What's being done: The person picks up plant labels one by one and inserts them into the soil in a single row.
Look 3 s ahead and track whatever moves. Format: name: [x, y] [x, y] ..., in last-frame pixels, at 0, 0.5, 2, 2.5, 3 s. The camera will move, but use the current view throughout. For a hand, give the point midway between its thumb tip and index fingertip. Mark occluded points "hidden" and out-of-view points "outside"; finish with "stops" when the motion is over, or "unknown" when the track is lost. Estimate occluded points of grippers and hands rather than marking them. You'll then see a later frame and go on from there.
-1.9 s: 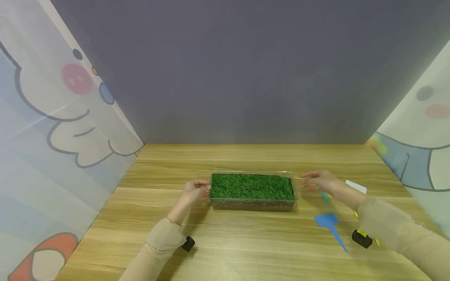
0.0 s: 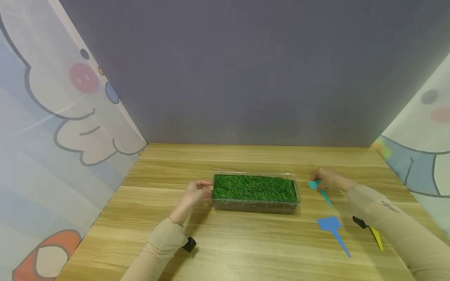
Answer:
teal T-shaped plant label: [320, 189] [320, 188] [321, 184] [318, 175] [311, 167]
right hand: [317, 190] [320, 189] [320, 180] [318, 168] [311, 160]

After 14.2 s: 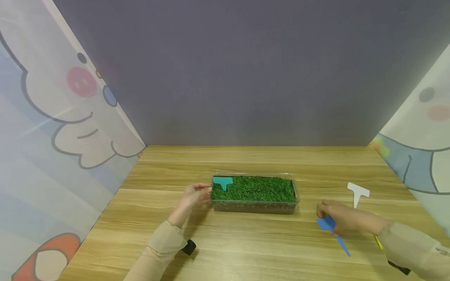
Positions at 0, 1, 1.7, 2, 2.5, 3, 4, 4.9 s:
blue T-shaped plant label: [330, 227] [331, 226] [328, 222] [320, 217] [308, 208] [297, 196] [277, 177] [255, 174]
right hand: [331, 234] [333, 232] [330, 218] [323, 213] [311, 203] [299, 192] [278, 173] [254, 169]

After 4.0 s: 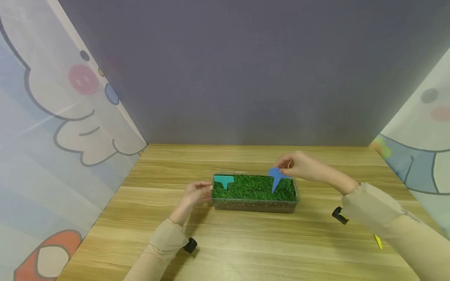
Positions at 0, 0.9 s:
blue T-shaped plant label: [278, 176] [256, 172]
right hand: [279, 173] [255, 168]

